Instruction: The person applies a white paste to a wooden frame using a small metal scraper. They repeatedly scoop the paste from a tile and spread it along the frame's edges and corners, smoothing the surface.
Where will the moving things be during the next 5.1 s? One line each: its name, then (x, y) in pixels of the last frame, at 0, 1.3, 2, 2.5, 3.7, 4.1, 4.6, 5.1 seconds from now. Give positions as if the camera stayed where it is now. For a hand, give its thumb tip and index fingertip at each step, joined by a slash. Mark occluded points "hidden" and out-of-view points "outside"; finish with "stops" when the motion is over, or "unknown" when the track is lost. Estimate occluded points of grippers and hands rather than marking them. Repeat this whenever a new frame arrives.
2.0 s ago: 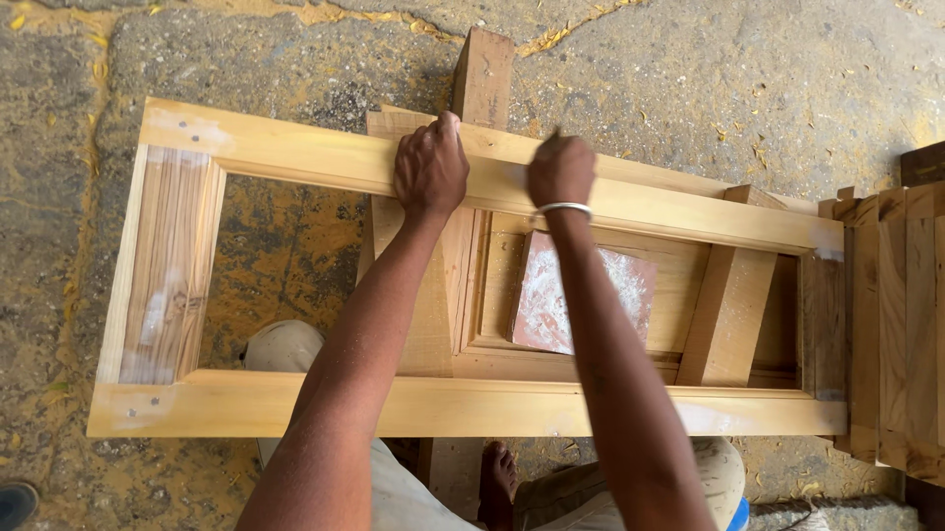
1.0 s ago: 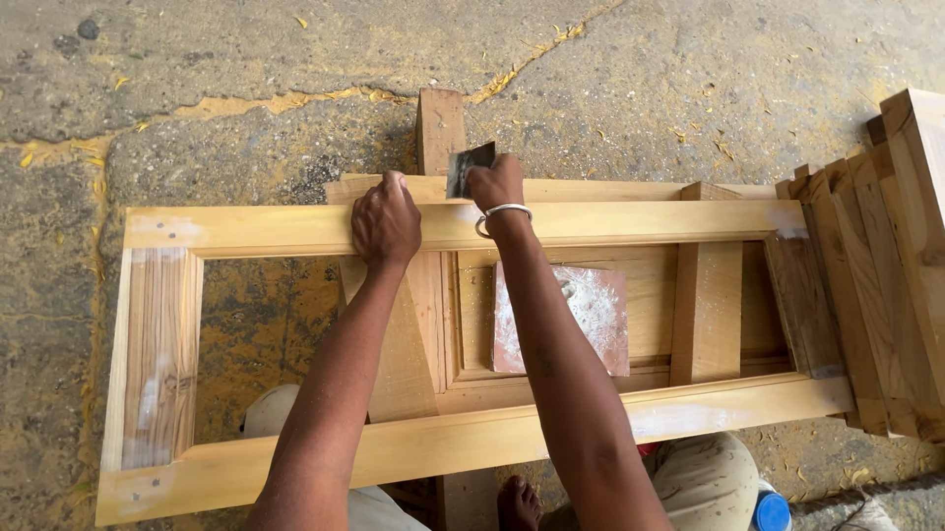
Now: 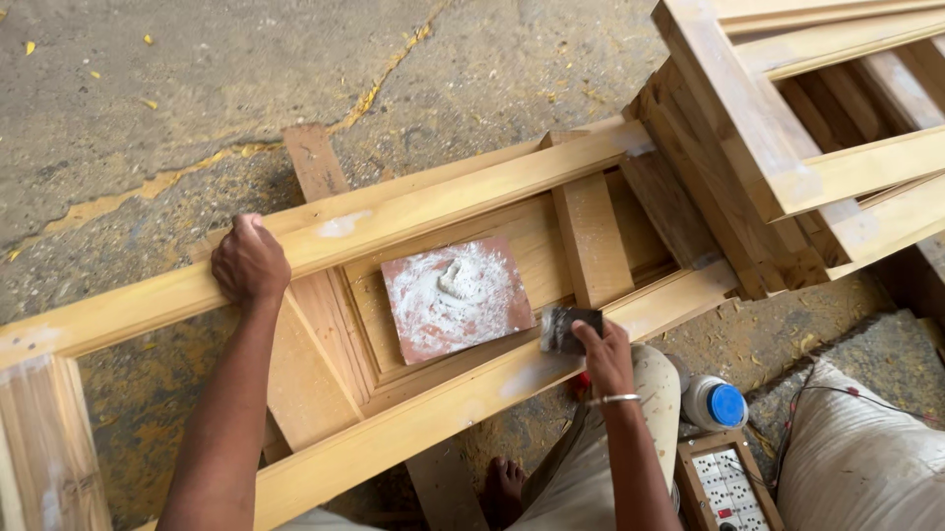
long wooden frame: (369, 221) (366, 235) (368, 228) (349, 236) (367, 231) (364, 231) (345, 219) (404, 233)
small metal scraper: (570, 330) hidden (618, 147) (521, 294) (521, 303) stops
left hand: (256, 219)/(255, 220) (253, 228)/(250, 230) (253, 219)/(251, 222) (239, 230)/(240, 231) (251, 218)/(249, 220) (255, 219)/(252, 224) (183, 226)/(195, 228) (421, 486)/(403, 414)
right hand: (576, 323)/(571, 326) (624, 157)/(617, 159) (616, 146)/(632, 150) (528, 280)/(530, 274) (646, 200)/(629, 173) (650, 171)/(654, 180) (566, 425)/(572, 420) (542, 475)/(549, 490)

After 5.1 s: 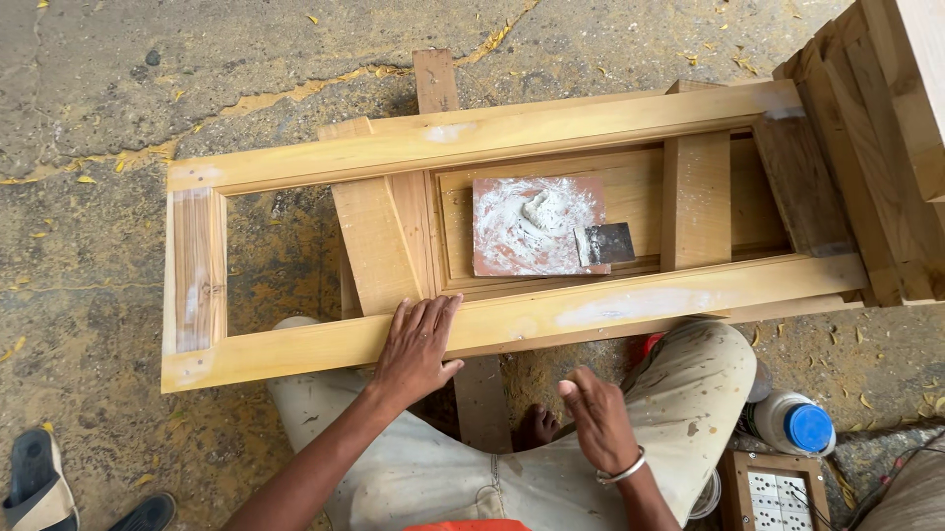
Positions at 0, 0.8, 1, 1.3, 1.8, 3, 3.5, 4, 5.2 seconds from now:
long wooden frame: (487, 139) (473, 354) (498, 346) (532, 161) (465, 56) (392, 137) (400, 116) (413, 123) (374, 148)
small metal scraper: (605, 243) (605, 243) (605, 243) (605, 243) (605, 243) (605, 243) (605, 243) (605, 243) (610, 172)
left hand: (456, 366)/(454, 299) (350, 386)/(366, 330) (318, 352)/(327, 307) (238, 228)/(244, 184) (325, 119)/(281, 17) (267, 204)/(260, 119) (340, 156)/(353, 90) (354, 152)/(373, 97) (426, 113)/(401, 146)
right hand: (565, 382)/(570, 402) (579, 383)/(626, 330) (549, 422)/(570, 355) (560, 441)/(621, 382) (598, 373)/(618, 357) (625, 144)/(633, 137) (616, 148)/(613, 136) (654, 348)/(642, 322) (614, 175)/(625, 168)

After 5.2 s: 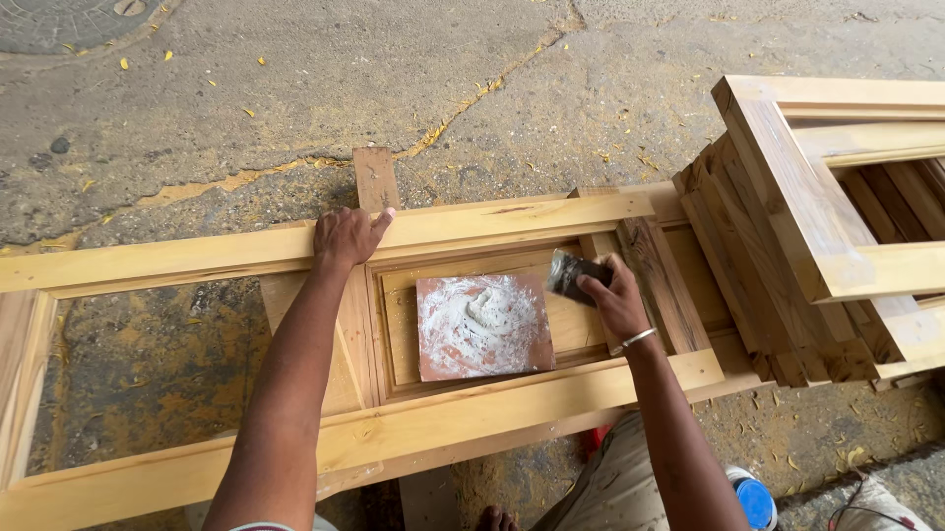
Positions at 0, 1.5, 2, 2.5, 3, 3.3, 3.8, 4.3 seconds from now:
long wooden frame: (332, 245) (337, 249) (350, 250) (348, 255) (347, 246) (345, 251) (354, 257) (354, 252)
small metal scraper: (576, 276) (503, 216) (517, 210) (531, 205) (500, 219) (478, 229) (495, 328) (512, 321)
left hand: (389, 211)/(362, 241) (394, 220)/(368, 246) (378, 220)/(369, 247) (378, 224)/(372, 243) (344, 200)/(361, 209) (364, 209)/(367, 230) (370, 216)/(369, 230) (372, 214)/(369, 237)
right hand: (580, 279)/(590, 272) (498, 208)/(502, 217) (460, 192)/(468, 202) (528, 202)/(533, 203) (393, 208)/(396, 203) (469, 219)/(464, 223) (498, 338)/(484, 330) (516, 318)/(504, 322)

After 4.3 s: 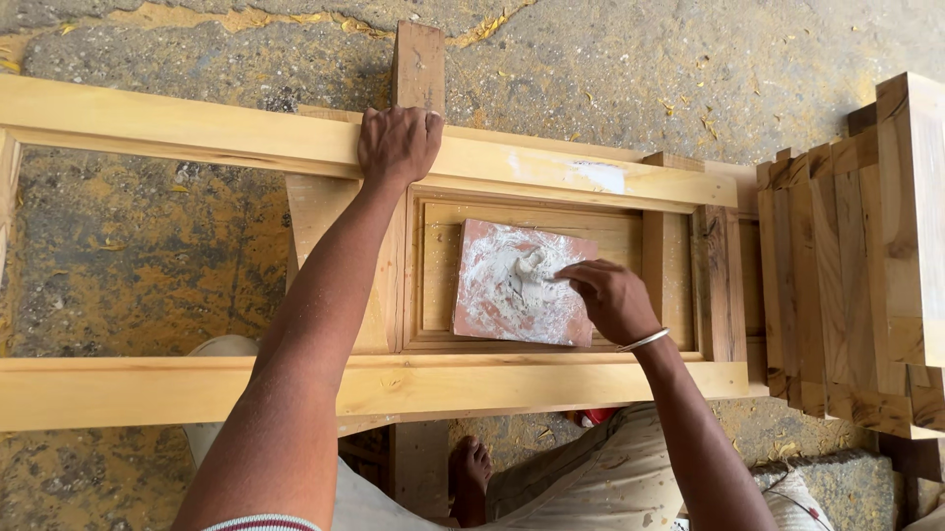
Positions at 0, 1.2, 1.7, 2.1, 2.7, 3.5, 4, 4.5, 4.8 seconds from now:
small metal scraper: (555, 276) (636, 183) (640, 164) (625, 166) (552, 164) (544, 146) (538, 132) (522, 161) (541, 158)
left hand: (434, 112)/(418, 139) (436, 113)/(419, 125) (435, 121)/(415, 144) (433, 115)/(428, 126) (366, 94)/(350, 129) stops
right hand: (574, 280)/(559, 280) (646, 189)/(639, 183) (642, 165)/(634, 172) (637, 162)/(640, 167) (564, 155)/(560, 155) (519, 142)/(525, 147) (542, 127)/(527, 123) (540, 161)/(520, 165) (556, 150)/(539, 158)

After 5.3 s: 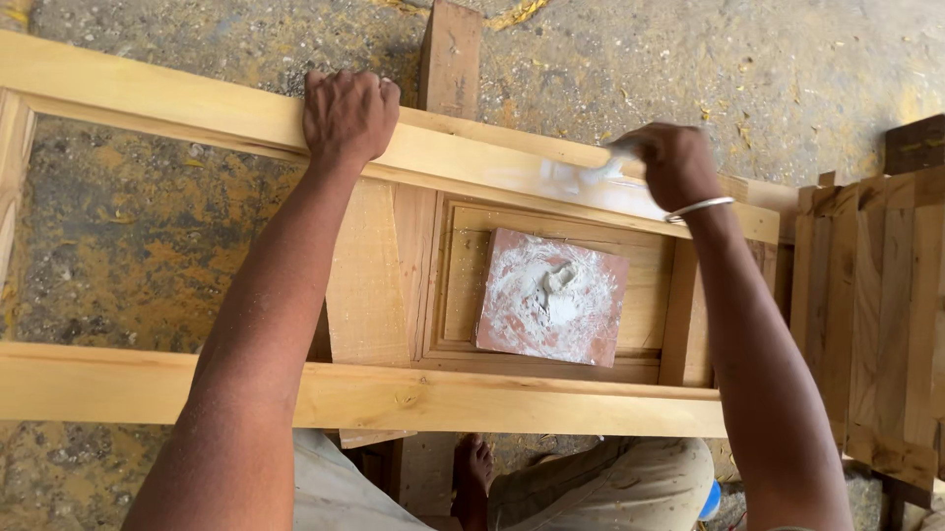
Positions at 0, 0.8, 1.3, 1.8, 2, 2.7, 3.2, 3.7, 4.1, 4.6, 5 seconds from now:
small metal scraper: (625, 146) (624, 144) (606, 140) (658, 153) (618, 195) (656, 178) (618, 160) (619, 197) (628, 195) (643, 181) (668, 198)
right hand: (641, 142)/(616, 142) (633, 136)/(626, 131) (610, 151)/(603, 140) (663, 153)/(652, 142) (641, 209)/(627, 193) (661, 179)/(661, 187) (627, 157)/(629, 158) (636, 200)/(620, 191) (643, 188)/(623, 187) (666, 184)/(650, 180) (683, 196)/(663, 191)

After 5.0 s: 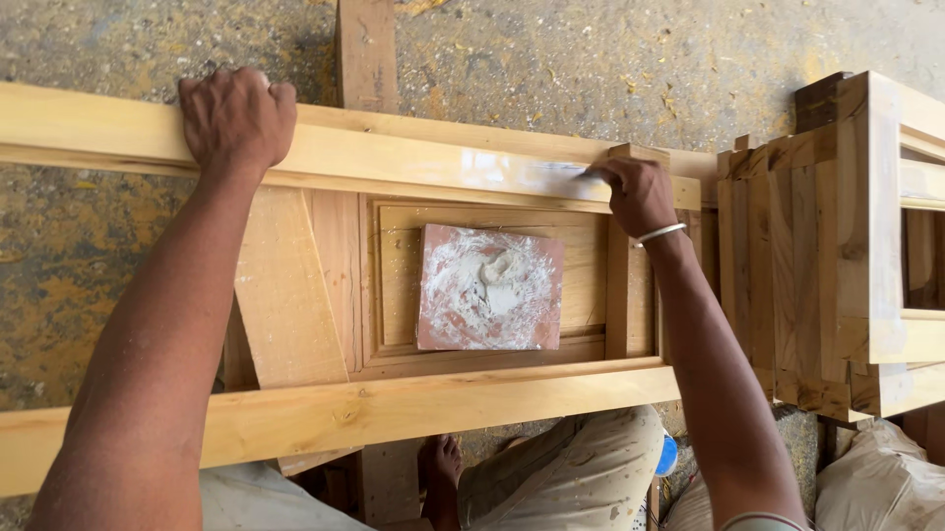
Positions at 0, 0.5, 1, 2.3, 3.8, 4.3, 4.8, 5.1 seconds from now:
small metal scraper: (594, 174) (601, 185) (639, 162) (628, 178) (643, 188) (672, 180) (624, 144) (673, 151)
right hand: (608, 171)/(589, 167) (617, 173)/(601, 173) (649, 157)/(657, 165) (625, 172)/(643, 173) (651, 195)/(638, 175) (676, 174)/(681, 180) (635, 138)/(639, 142) (673, 144)/(677, 154)

